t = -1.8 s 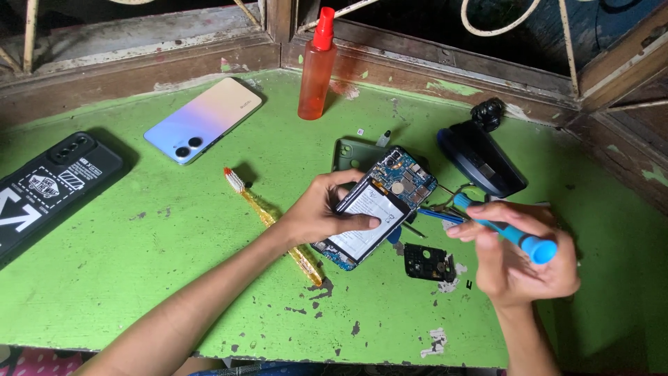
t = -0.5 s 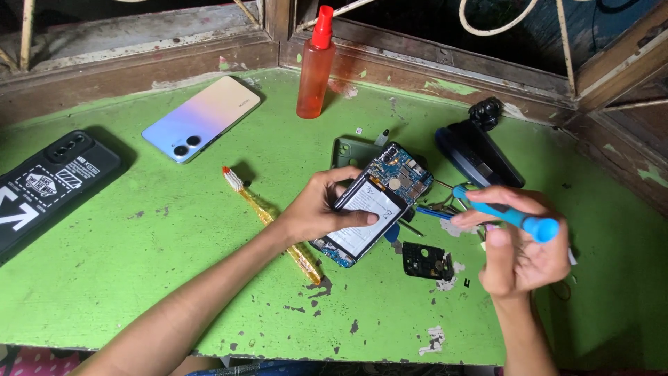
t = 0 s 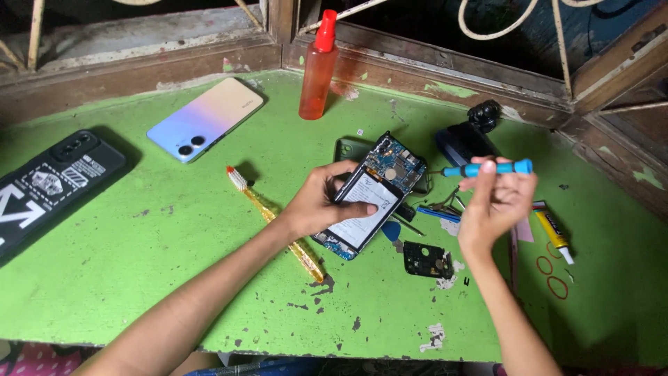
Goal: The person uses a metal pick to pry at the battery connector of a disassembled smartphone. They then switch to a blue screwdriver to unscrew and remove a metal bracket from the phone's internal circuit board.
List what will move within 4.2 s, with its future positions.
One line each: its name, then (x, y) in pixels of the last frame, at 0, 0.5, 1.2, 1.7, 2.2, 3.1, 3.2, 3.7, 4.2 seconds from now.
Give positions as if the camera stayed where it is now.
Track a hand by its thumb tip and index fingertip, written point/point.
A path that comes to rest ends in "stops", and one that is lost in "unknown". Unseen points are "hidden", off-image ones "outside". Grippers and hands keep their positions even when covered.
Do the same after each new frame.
blue screwdriver: (480, 169) (466, 169) (468, 169) (501, 211) (503, 202) (502, 190) (502, 185) (499, 196) (501, 195)
right hand: (489, 163)/(500, 162) (477, 162)/(483, 162) (473, 162)/(485, 161) (518, 211)/(531, 214) (517, 204)/(533, 207) (499, 194)/(538, 185) (518, 194)/(530, 169) (508, 203)/(512, 195) (499, 191)/(521, 192)

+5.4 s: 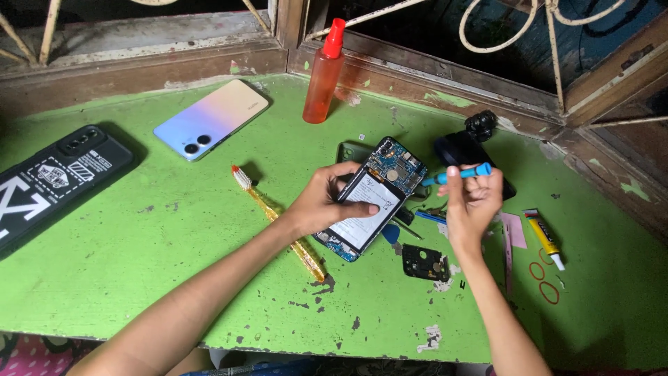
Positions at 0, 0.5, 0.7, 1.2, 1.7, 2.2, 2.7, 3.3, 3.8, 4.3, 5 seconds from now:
blue screwdriver: (453, 175) (505, 210) (505, 202) (448, 182) (444, 181) (473, 181) (497, 205) (480, 211) (480, 210) (474, 213) (458, 214)
right hand: (452, 169)/(467, 169) (523, 207)/(537, 211) (524, 199)/(538, 198) (453, 176)/(462, 179) (448, 175)/(456, 176) (481, 176)/(492, 179) (517, 202)/(525, 204) (497, 208)/(508, 216) (495, 209)/(507, 219) (485, 213)/(503, 216) (446, 211)/(484, 209)

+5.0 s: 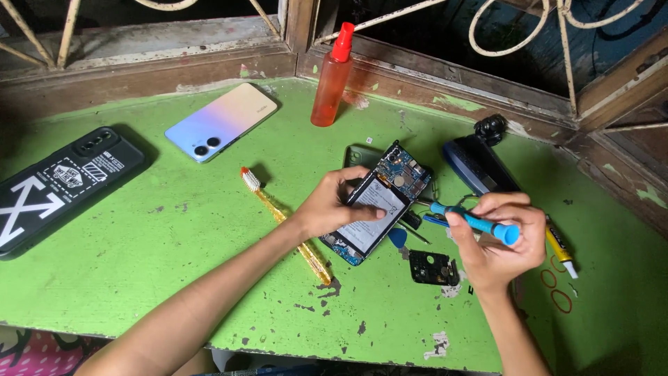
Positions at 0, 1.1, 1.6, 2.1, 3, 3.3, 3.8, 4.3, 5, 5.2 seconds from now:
blue screwdriver: (467, 218) (470, 213) (472, 206) (473, 209) (518, 206) (497, 178) (468, 182) (485, 177) (504, 176) (494, 177)
right hand: (454, 215)/(494, 214) (460, 212)/(482, 212) (485, 210)/(484, 202) (475, 218)/(478, 202) (538, 200)/(552, 200) (518, 171)/(519, 174) (481, 171)/(483, 174) (502, 170)/(503, 173) (536, 172)/(532, 176) (529, 173)/(528, 176)

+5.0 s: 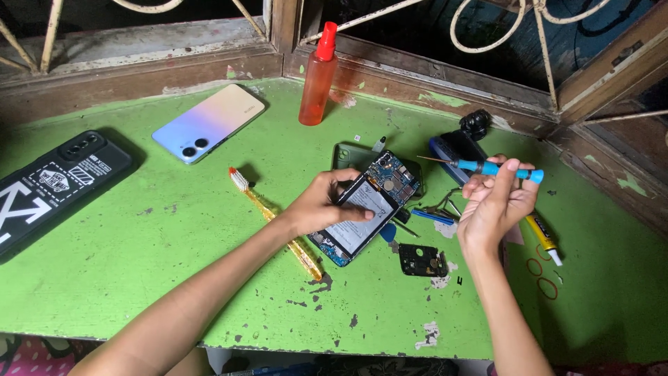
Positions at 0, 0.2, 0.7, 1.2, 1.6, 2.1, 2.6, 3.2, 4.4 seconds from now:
blue screwdriver: (486, 168) (476, 170) (469, 174) (469, 176) (469, 188) (461, 195) (431, 166) (412, 127) (409, 138)
right hand: (516, 163)/(513, 168) (509, 164)/(509, 167) (496, 168)/(499, 170) (495, 171)/(499, 172) (472, 185)/(481, 188) (453, 193)/(476, 195) (417, 168)/(437, 157) (411, 139)/(405, 125) (406, 150)/(405, 137)

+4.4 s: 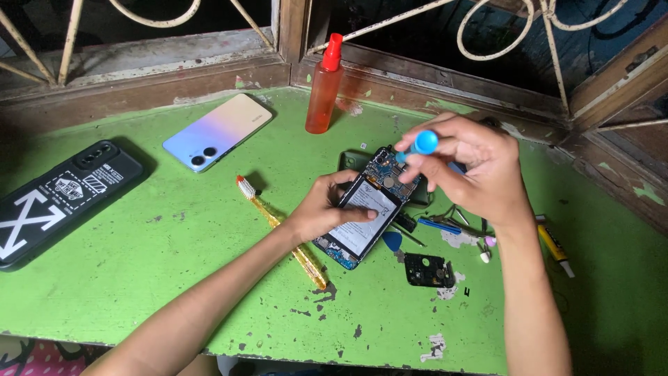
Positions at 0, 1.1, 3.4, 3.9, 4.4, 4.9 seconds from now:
blue screwdriver: (413, 149) (461, 173) (476, 169) (468, 196) (455, 203) (448, 208)
right hand: (411, 161)/(410, 148) (476, 161)/(481, 161) (497, 163)/(501, 161) (493, 198)/(506, 194) (467, 202)/(485, 201) (456, 211)/(476, 208)

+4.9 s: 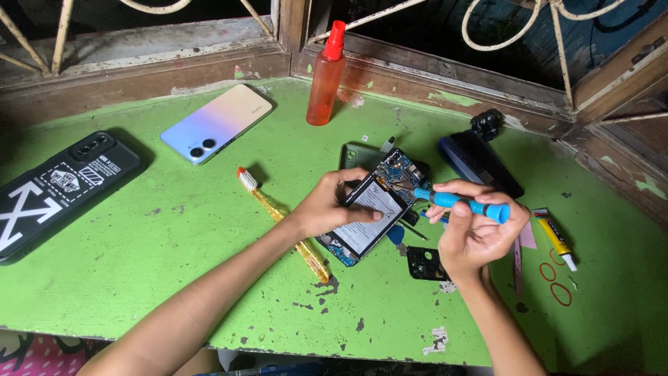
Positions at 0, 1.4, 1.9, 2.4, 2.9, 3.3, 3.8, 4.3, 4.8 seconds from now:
disassembled smartphone: (374, 207) (374, 208) (375, 209) (375, 209) (375, 206) (382, 192) (381, 191) (382, 192) (366, 188)
blue screwdriver: (452, 201) (449, 205) (443, 211) (437, 216) (433, 215) (424, 229) (420, 240) (444, 251) (473, 176)
left hand: (379, 216)/(379, 177) (380, 220)/(382, 187) (381, 221)/(384, 191) (379, 222)/(384, 192) (379, 210)/(382, 194) (367, 181)/(375, 188) (368, 184)/(375, 188) (369, 185)/(374, 186) (351, 166)/(359, 173)
right hand: (460, 203)/(481, 201) (458, 207)/(482, 203) (441, 215)/(464, 202) (423, 219)/(454, 214) (427, 224)/(444, 211) (417, 238)/(427, 224) (409, 261)/(434, 251) (436, 261)/(468, 258) (480, 168)/(496, 174)

